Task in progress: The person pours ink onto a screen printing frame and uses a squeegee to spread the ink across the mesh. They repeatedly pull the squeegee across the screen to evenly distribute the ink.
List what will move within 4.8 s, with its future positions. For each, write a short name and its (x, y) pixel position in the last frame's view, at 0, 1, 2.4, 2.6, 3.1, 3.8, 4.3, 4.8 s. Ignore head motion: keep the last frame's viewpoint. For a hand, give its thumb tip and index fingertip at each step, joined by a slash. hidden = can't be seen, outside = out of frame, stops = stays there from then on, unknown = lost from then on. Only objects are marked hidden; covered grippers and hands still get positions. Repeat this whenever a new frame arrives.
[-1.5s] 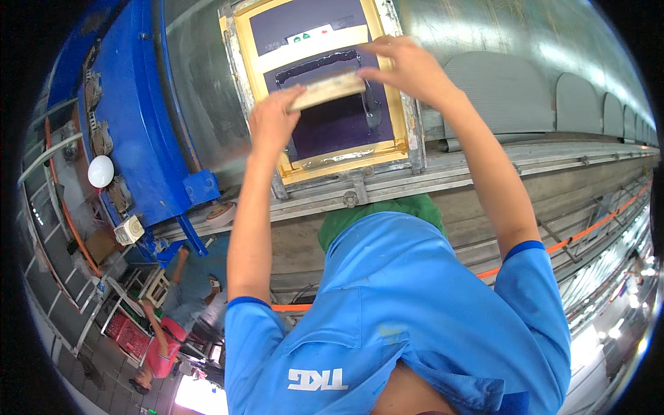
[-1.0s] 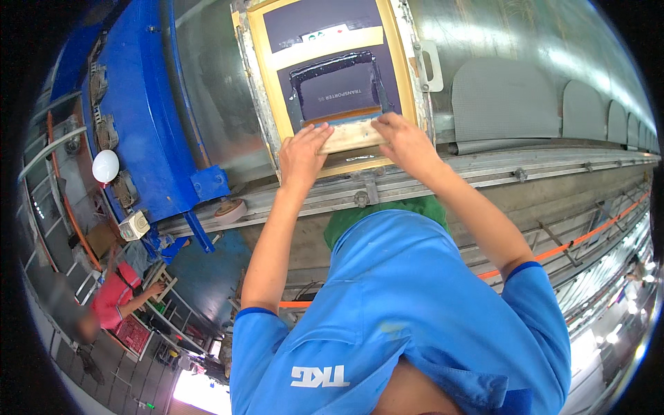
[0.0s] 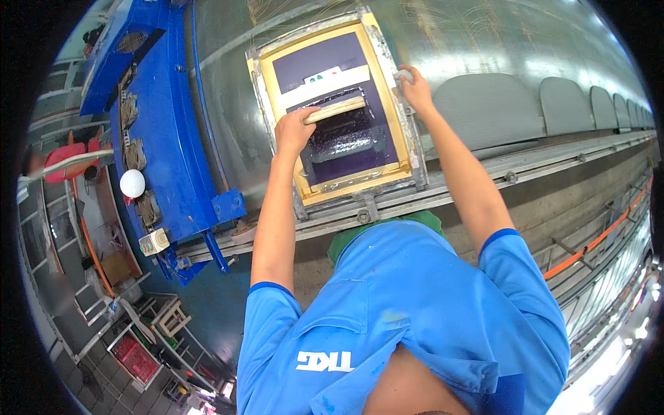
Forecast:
yellow-taped screen printing frame: (336, 106) (322, 109) (110, 281) (118, 292) (94, 205) outside hidden hidden
wooden-handled squeegee: (335, 112) (267, 165) (152, 332) (171, 357) (109, 273) (107, 44) outside hidden
left hand: (311, 128)/(316, 111) (262, 174)/(250, 161) (155, 350)/(163, 341) (176, 369)/(184, 360) (104, 242)/(113, 240) (128, 14)/(133, 18) unknown
right hand: (399, 76)/(401, 68) (373, 61)/(371, 55) (100, 198)/(103, 198) (106, 238)/(108, 237) (95, 163)/(96, 167) outside unknown

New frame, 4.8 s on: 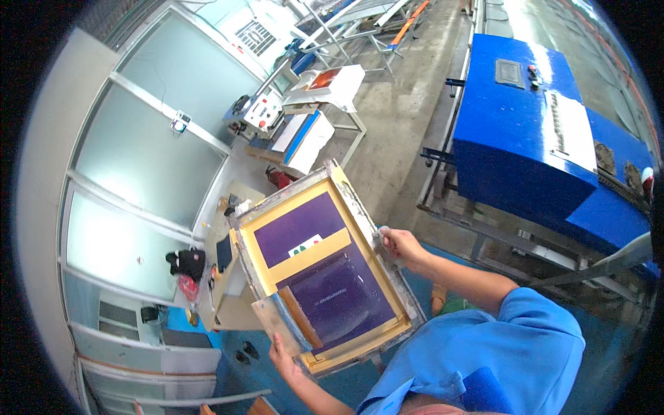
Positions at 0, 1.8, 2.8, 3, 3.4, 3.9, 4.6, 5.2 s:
yellow-taped screen printing frame: (322, 270) (410, 69) (510, 95) (509, 96) (508, 102) (508, 92) stops
wooden-handled squeegee: (284, 323) (374, 67) (500, 83) (498, 85) (496, 83) (494, 92) (487, 94) (486, 90)
left hand: (274, 334)/(279, 331) (367, 63)/(367, 70) (498, 76)/(497, 84) (496, 78)/(495, 86) (486, 79)/(490, 80) (488, 87)/(494, 88) (483, 88)/(488, 90) (479, 85)/(486, 86)
right hand: (383, 229)/(387, 243) (441, 64)/(436, 67) (526, 118)/(531, 120) (522, 118)/(526, 120) (521, 123)/(526, 126) (512, 107)/(520, 110) (483, 100)/(491, 101) (525, 110)/(527, 113)

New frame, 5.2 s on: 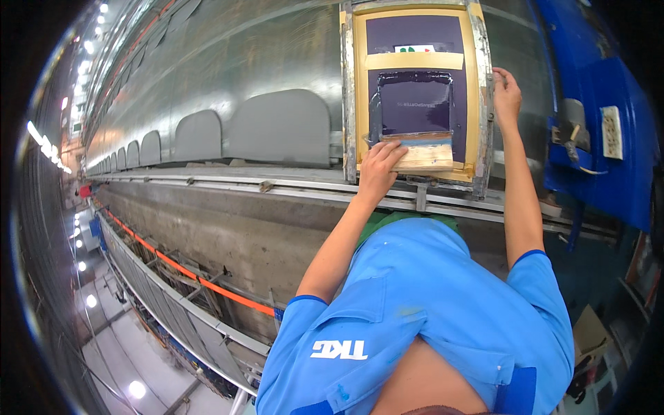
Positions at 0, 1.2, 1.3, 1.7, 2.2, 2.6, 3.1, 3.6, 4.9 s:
yellow-taped screen printing frame: (415, 91) (271, 96) (271, 96) (271, 96) (272, 98) (210, 108) (198, 115) (199, 116) (164, 124)
wooden-handled squeegee: (418, 154) (277, 118) (274, 103) (276, 140) (277, 151) (219, 151) (199, 163) (194, 120) (171, 157)
left hand: (387, 168)/(400, 149) (256, 129)/(264, 115) (257, 113)/(265, 101) (259, 144)/(267, 134) (259, 164)/(264, 148) (207, 165)/(208, 150) (187, 172)/(190, 162) (189, 129)/(192, 117) (166, 169)/(164, 157)
right hand: (491, 73)/(489, 70) (307, 95)/(314, 79) (292, 105)/(295, 87) (295, 151)/(292, 135) (340, 67)/(345, 65) (246, 84)/(250, 81) (226, 96)/(228, 93) (198, 118)/(202, 107) (178, 105)/(182, 101)

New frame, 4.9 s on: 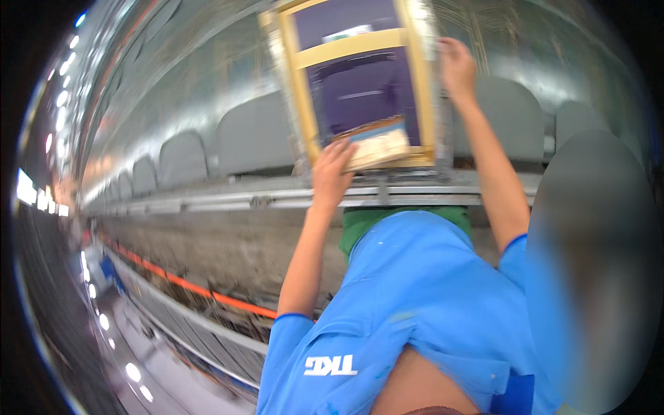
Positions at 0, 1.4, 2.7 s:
yellow-taped screen printing frame: (355, 75) (256, 100) (188, 122)
wooden-handled squeegee: (373, 145) (255, 96) (200, 165)
left hand: (347, 170)/(354, 145) (237, 112)/(244, 97) (193, 182)/(190, 167)
right hand: (443, 47)/(439, 43) (271, 99)/(271, 81) (221, 85)/(227, 82)

